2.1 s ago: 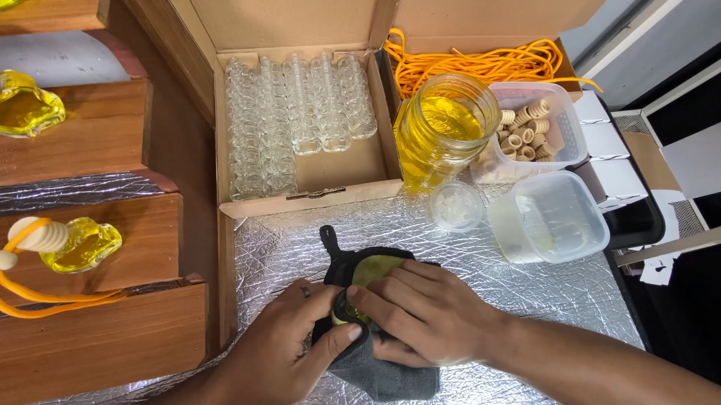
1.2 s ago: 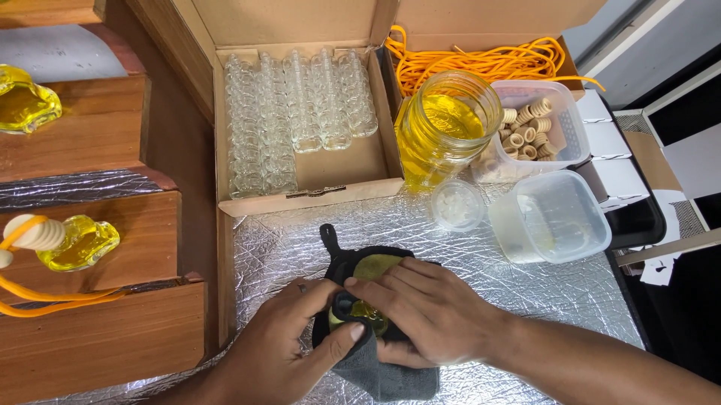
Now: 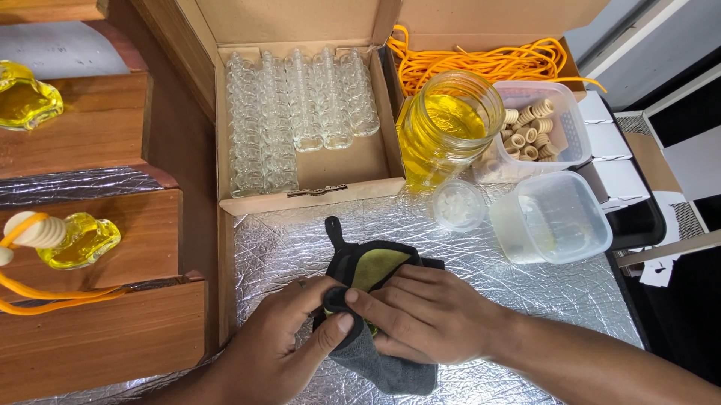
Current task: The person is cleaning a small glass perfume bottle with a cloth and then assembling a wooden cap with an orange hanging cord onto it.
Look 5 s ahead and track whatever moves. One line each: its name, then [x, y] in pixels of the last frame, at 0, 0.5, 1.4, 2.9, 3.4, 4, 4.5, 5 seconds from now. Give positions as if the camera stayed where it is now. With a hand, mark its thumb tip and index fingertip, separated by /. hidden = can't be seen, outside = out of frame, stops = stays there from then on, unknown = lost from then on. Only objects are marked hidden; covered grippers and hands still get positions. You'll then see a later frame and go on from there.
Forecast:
left hand: [347, 316]/[349, 318] [350, 316]/[355, 310] [358, 325]/[350, 318] [361, 324]/[359, 309] [356, 330]/[354, 317] [352, 323]/[350, 319] [348, 328]/[349, 321] [348, 319]/[359, 305]

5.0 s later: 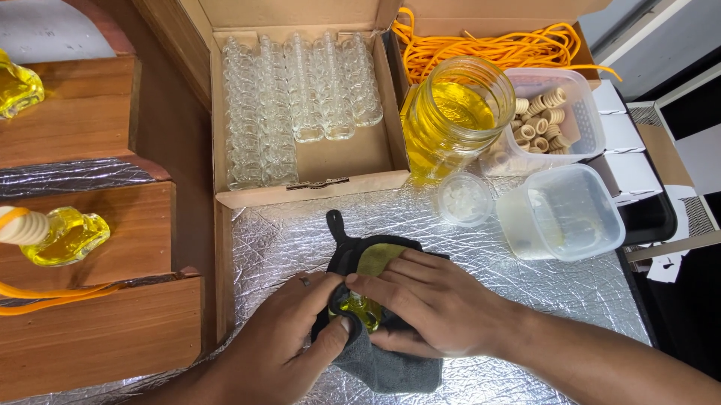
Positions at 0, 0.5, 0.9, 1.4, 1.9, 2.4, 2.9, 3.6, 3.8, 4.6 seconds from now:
small glass bottle of yellow perfume: [362, 308] [362, 308] [360, 304] [361, 307] [357, 309] [367, 315] [380, 318] [370, 310] [371, 311] [374, 314]
left hand: [349, 318]/[361, 303] [351, 321]/[353, 314] [349, 319]/[354, 314] [352, 319]/[358, 302] [344, 319]/[354, 310] [349, 316]/[359, 297] [348, 307]/[351, 305] [348, 307]/[355, 304] [352, 312]/[358, 305] [361, 322]/[340, 321]
right hand: [365, 338]/[356, 283] [368, 338]/[356, 284] [366, 330]/[351, 275] [368, 336]/[358, 288] [361, 328]/[346, 288] [372, 328]/[359, 288] [375, 342]/[380, 300] [371, 331]/[364, 283] [368, 330]/[363, 290] [369, 352]/[370, 299]

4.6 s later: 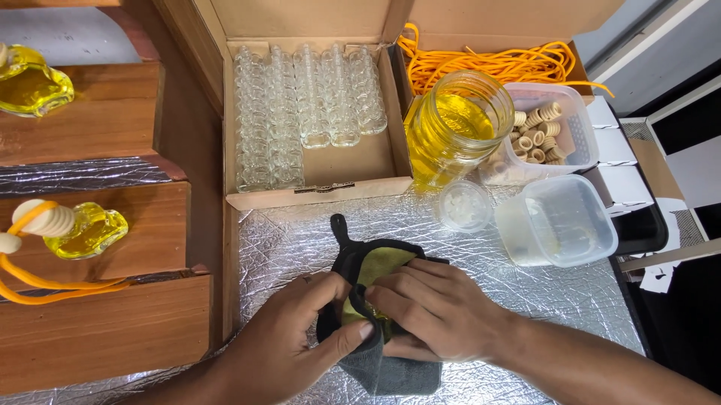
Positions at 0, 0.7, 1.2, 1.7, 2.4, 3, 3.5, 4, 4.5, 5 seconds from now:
dark gray and green cloth: [377, 324] [377, 324] [377, 322] [373, 317] [380, 338] [243, 390] outside outside stops
small glass bottle of yellow perfume: [379, 314] [375, 309] [375, 313] [378, 293] [402, 255] [397, 267] [391, 251] [392, 251] [379, 238] [378, 242]
left hand: [365, 323]/[344, 322] [358, 313]/[355, 316] [361, 316]/[357, 316] [308, 288]/[329, 248] [370, 381]/[372, 375] outside outside [337, 368]/[334, 351] [371, 283]/[366, 234] [369, 282]/[360, 225]
right hand: [373, 351]/[374, 300] [366, 335]/[373, 291] [373, 345]/[368, 293] [365, 317]/[384, 269] [400, 275]/[393, 236] [387, 285]/[389, 262] [386, 272]/[391, 239] [391, 269]/[403, 240] [391, 277]/[383, 245] [385, 278]/[383, 266]

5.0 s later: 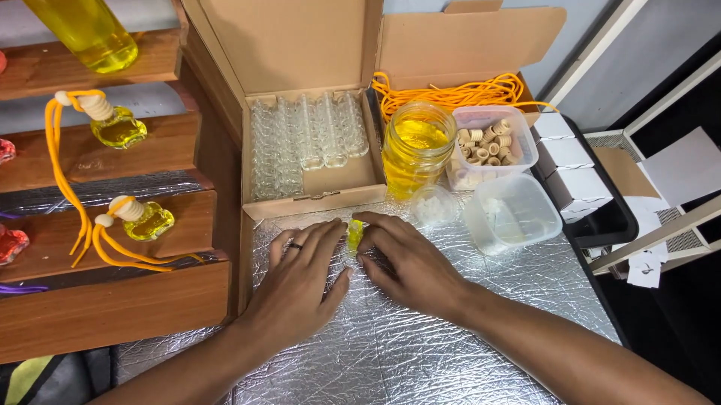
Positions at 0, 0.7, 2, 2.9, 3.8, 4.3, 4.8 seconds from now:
small glass bottle of yellow perfume: [355, 234] [348, 231] [341, 222] stops
ribbed wooden cap: hidden hidden hidden hidden [475, 136] [379, 240] [363, 259]
left hand: [351, 268]/[344, 225] [349, 267]/[335, 220] [338, 276]/[345, 251] [363, 302]/[363, 298] [358, 306]/[372, 292] [366, 270]/[360, 232] [352, 269]/[355, 238]
right hand: [362, 262]/[361, 254] [357, 263]/[349, 245] [362, 265]/[355, 251] [465, 112]/[464, 107] [487, 138]/[463, 127] [386, 243]/[365, 231] [379, 261]/[359, 253]

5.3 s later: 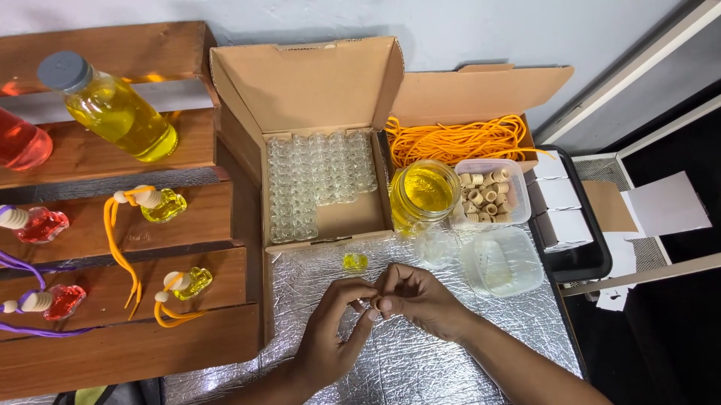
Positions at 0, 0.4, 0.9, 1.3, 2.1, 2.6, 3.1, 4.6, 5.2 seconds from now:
ribbed wooden cap: [377, 303] [376, 303] [374, 302] [369, 296] [365, 297] [364, 291] [369, 300] [372, 301] [369, 295]
orange hanging cord: hidden hidden hidden hidden hidden hidden hidden [648, 74] [513, 369]
left hand: [372, 314]/[376, 294] [376, 314]/[375, 296] [372, 317]/[377, 296] [364, 304]/[364, 287] [359, 300]/[365, 283] [362, 302]/[370, 282] [367, 311]/[376, 294] [370, 313]/[379, 297] [367, 309]/[375, 292]
right hand: [382, 306]/[388, 304] [381, 299]/[381, 300] [380, 300]/[382, 296] [382, 292]/[371, 289] [373, 303]/[363, 287] [385, 297]/[379, 292] [489, 192]/[481, 191] outside [497, 324]/[503, 318]

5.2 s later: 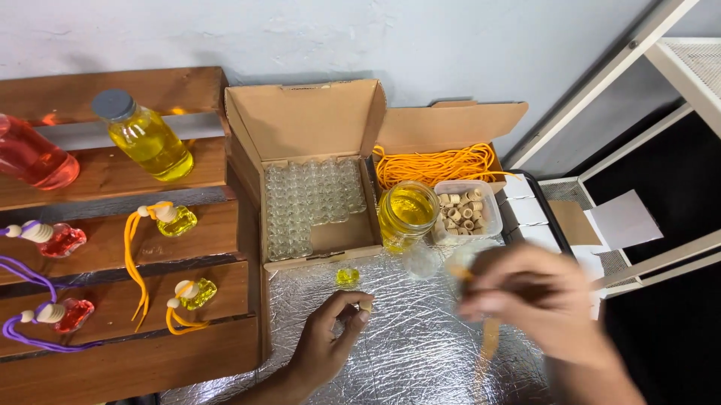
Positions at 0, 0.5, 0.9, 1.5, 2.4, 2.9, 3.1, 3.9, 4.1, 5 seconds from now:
ribbed wooden cap: [366, 304] [352, 297] [350, 298] [356, 296] [360, 305] [362, 309] [361, 307] [360, 296] stops
orange hanging cord: [490, 335] [391, 341] [396, 347] [397, 348] [392, 352] [392, 351] [392, 352] [397, 350] stops
left hand: [364, 316]/[371, 302] [351, 303]/[358, 290] [348, 301]/[359, 288] [355, 306]/[358, 287] [368, 317]/[358, 300] [369, 318]/[360, 304] [368, 316]/[359, 302] [357, 308]/[353, 295] [352, 304]/[353, 295] [350, 301]/[351, 303]
right hand: [475, 301]/[479, 295] [366, 302]/[364, 295] [369, 312]/[369, 304] [369, 309]/[369, 300] [366, 303]/[359, 297] [367, 304]/[358, 300] [367, 302]/[357, 299] [371, 294]/[364, 284] [371, 293]/[366, 284] [364, 308]/[358, 290]

